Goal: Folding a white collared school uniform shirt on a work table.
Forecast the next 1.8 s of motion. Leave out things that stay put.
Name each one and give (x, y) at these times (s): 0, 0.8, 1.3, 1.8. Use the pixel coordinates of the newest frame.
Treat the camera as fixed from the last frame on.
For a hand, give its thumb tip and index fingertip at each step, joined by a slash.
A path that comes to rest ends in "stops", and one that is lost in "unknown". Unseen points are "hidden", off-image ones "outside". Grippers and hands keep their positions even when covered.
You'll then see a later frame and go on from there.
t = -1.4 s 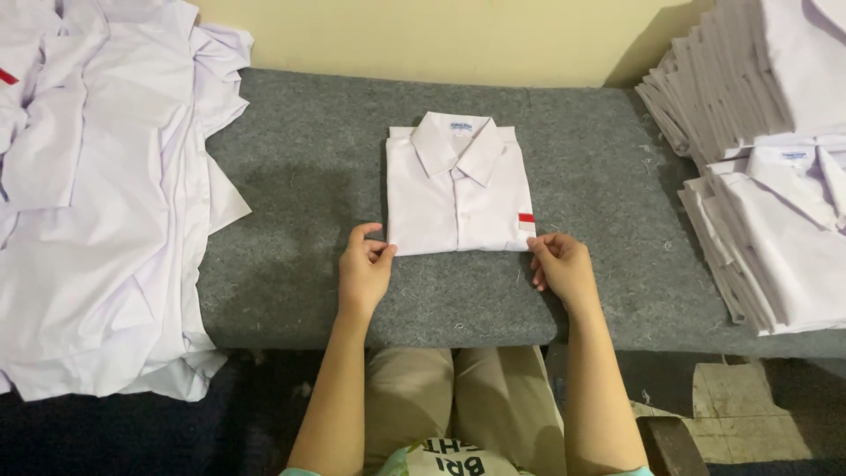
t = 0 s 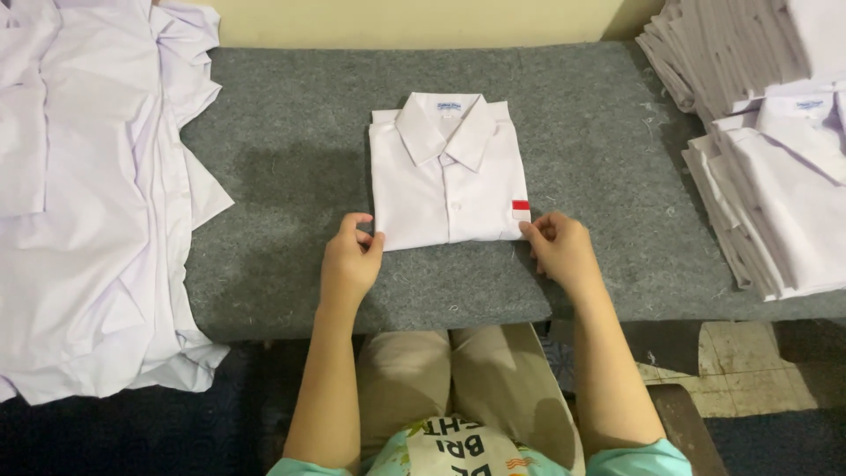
left hand: (380, 235)/(368, 221) (439, 149)/(416, 119) (372, 134)/(363, 134) (373, 133)/(370, 125)
right hand: (522, 226)/(532, 232) (449, 141)/(474, 118) (516, 123)/(520, 123) (510, 127)/(515, 126)

